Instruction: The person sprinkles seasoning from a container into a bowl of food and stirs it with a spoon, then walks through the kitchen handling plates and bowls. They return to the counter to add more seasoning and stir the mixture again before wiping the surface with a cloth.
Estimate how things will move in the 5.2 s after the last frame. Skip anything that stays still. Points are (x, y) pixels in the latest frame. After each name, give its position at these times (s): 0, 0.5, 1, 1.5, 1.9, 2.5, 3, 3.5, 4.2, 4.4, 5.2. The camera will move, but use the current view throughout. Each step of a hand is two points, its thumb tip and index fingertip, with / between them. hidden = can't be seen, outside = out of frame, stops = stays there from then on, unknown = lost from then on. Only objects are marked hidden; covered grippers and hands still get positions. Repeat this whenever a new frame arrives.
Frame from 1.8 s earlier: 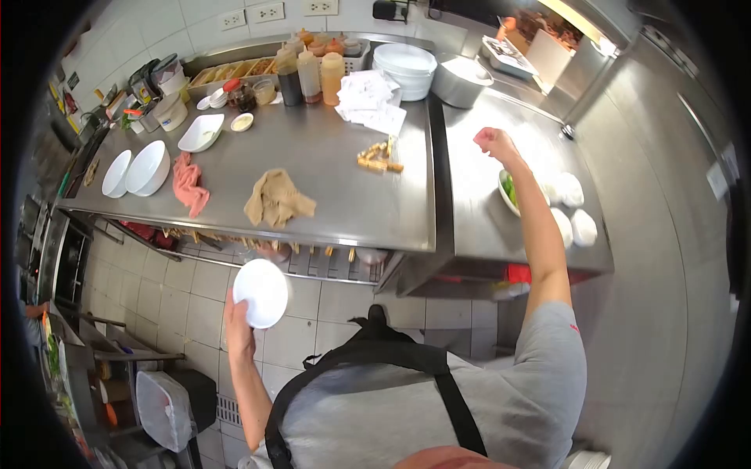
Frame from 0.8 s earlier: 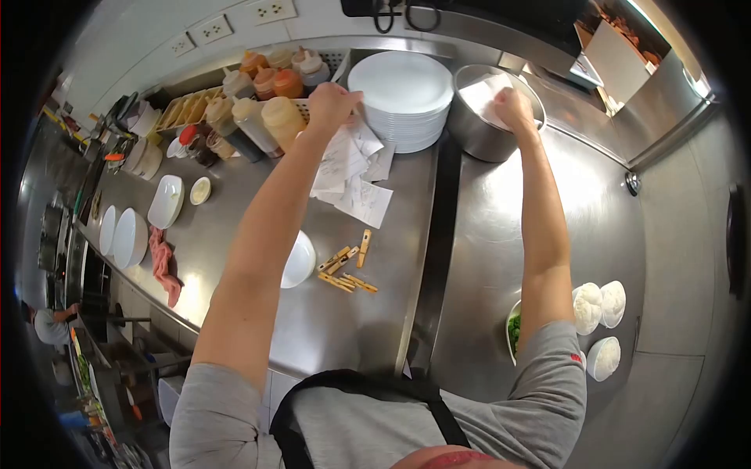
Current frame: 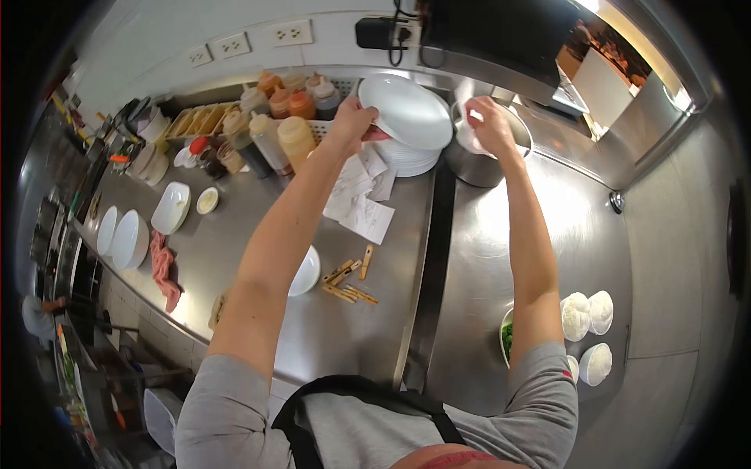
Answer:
white plate: (405, 111) (254, 245) (174, 285) (150, 272) (139, 265) stops
white plate: hidden (404, 113) (404, 113) (404, 113) (404, 113) (404, 113) (405, 111) (407, 111) (406, 139) (381, 168) (122, 334)
white paper napkin: (471, 127) (275, 239) (177, 281) (149, 270) hidden hidden hidden hidden hidden hidden hidden
white paper napkin: hidden hidden hidden hidden hidden hidden (477, 122) (479, 125) (499, 128) (398, 171) (119, 337)
left hand: (378, 114)/(374, 107) (216, 247)/(215, 240) (126, 264)/(129, 267) (101, 267)/(109, 262) (115, 271)/(121, 265) (165, 242)/(165, 234) (370, 120)/(366, 122) (375, 124)/(365, 129) (377, 123)/(376, 119) (339, 156)/(344, 149) (109, 342)/(112, 334)
right hand: (465, 118)/(464, 115) (284, 229)/(263, 206) (178, 263)/(181, 255) (152, 257)/(157, 251) (139, 266)/(145, 263) (342, 200)/(347, 200) (482, 133)/(495, 130) (488, 131)/(487, 132) (502, 128)/(502, 123) (408, 167)/(404, 159) (107, 324)/(103, 304)

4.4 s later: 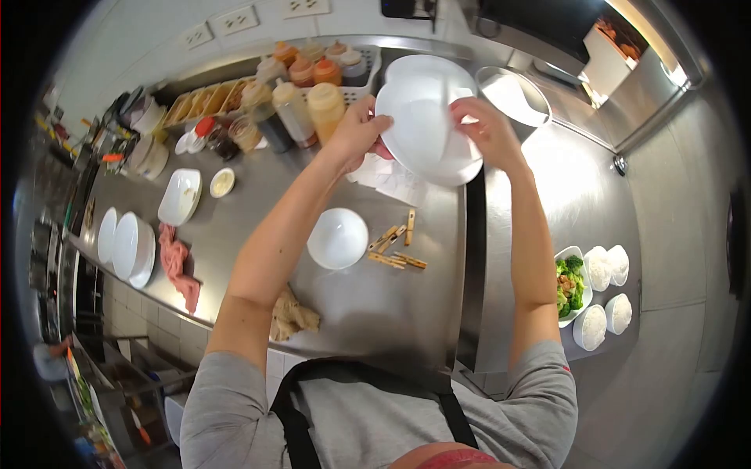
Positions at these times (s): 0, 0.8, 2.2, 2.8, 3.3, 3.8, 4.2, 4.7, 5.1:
white plate: (427, 130) (142, 344) (112, 256) (112, 249) stops
large white bowl: (108, 236) (108, 236) (96, 223) (101, 239) stops
white paper napkin: (452, 131) (138, 349) (113, 256) hidden hidden hidden hidden hidden hidden
pink cloth: (177, 266) (177, 266) (177, 266) (177, 266) (170, 254) (185, 261) (235, 298) (265, 296) (262, 300)
tan cloth: (292, 315) (292, 315) (292, 315) (292, 315) (292, 315) (292, 315) (283, 293) (359, 323) (340, 331)
left hand: (393, 117)/(395, 110) (128, 357)/(129, 347) (102, 261)/(105, 259) (105, 243)/(104, 236) (131, 302)/(132, 298) (157, 269)/(154, 252) (204, 324)/(212, 322) (258, 309)/(268, 283) (329, 243)/(341, 225)
right hand: (461, 128)/(457, 120) (124, 337)/(115, 315) (102, 212)/(107, 209) (106, 226)/(113, 214) (153, 270)/(158, 266) (242, 340)/(249, 338) (251, 306)/(262, 293) (329, 337)/(342, 324) (315, 354)/(332, 341)

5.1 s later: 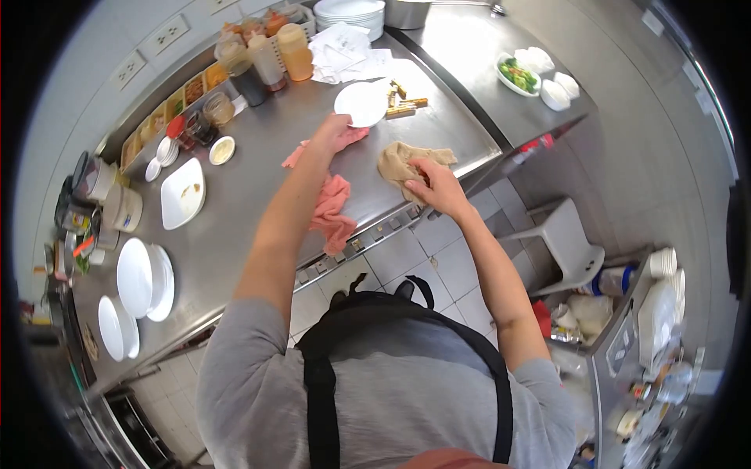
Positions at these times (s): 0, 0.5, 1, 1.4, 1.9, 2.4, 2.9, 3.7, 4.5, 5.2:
small white bowl: (360, 104) (302, 130) (307, 137) (301, 136) (347, 83) (467, 93) (595, 261) outside outside outside
white paper napkin: hidden hidden outside outside outside (456, 95) (619, 319) outside hidden hidden
left hand: (353, 117)/(350, 110) (297, 153)/(303, 140) (292, 151)/(301, 150) (288, 150)/(290, 154) (323, 84)/(319, 93) (445, 87)/(444, 78) (598, 251)/(598, 249) outside outside outside
right hand: (409, 184)/(413, 165) (443, 114)/(444, 110) (421, 11)/(429, 9) (403, 1)/outside outside (454, 118)/(453, 113) (585, 302)/(588, 301) outside outside outside

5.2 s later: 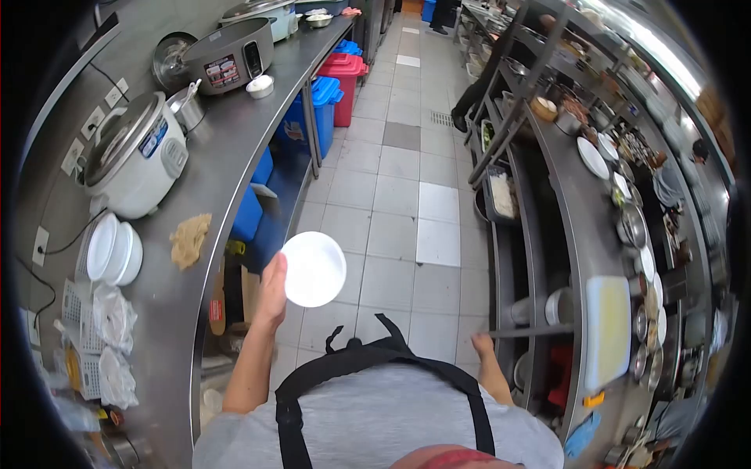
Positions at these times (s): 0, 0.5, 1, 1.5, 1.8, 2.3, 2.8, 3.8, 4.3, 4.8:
small white bowl: (311, 269) (374, 107) (370, 58) (402, 41) (395, 38) (398, 46) (391, 44) hidden hidden hidden
left hand: (278, 254)/(298, 252) (356, 93)/(366, 101) (360, 50)/(364, 56) (397, 33)/(398, 40) (373, 32)/(372, 40) (346, 53)/(348, 58) (341, 58)/(345, 59) (321, 57)/(321, 58) stops
right hand: (471, 333)/(474, 335) (484, 246)/(485, 249) (410, 81)/(409, 83) (407, 40)/(405, 43) (401, 37)/(398, 37) (402, 43)/(401, 46) (396, 41)/(393, 44) unknown

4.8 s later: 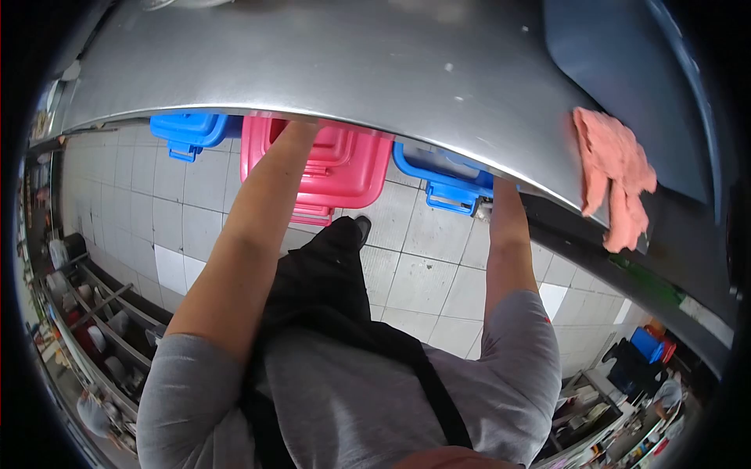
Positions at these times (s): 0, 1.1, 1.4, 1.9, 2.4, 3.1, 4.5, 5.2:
small white bowl: hidden (471, 269) (189, 243) hidden (32, 187) hidden hidden hidden
left hand: (333, 68)/(331, 66) (359, 213)/(360, 192) (152, 226)/(147, 201) (72, 282)/(66, 274) (38, 268)/(30, 267) unknown

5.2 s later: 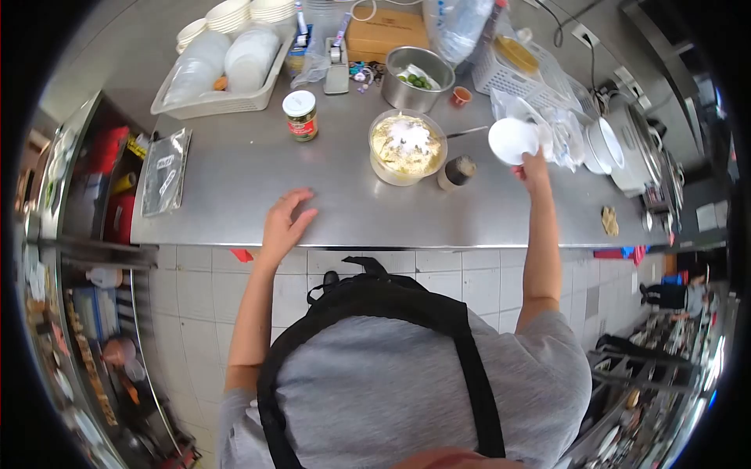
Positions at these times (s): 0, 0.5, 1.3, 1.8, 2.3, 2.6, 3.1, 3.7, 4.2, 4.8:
small white bowl: (513, 141) (473, 160) stops
metal spoon: (462, 132) (462, 132) (439, 130) (430, 112) (432, 142) (429, 150) (441, 151) (449, 133) (437, 125) (418, 152)
left hand: (313, 211)/(310, 195) (388, 190)/(361, 139) (397, 186)/(372, 131) unknown
right hand: (524, 157)/(528, 142) (519, 144)/(524, 151) (459, 134)/(452, 130) (479, 125)/(468, 118) (462, 158)/(452, 151) (453, 168)/(444, 161) (460, 146)/(452, 147) (478, 121)/(473, 120) (480, 123)/(474, 120) (443, 147)/(434, 144)

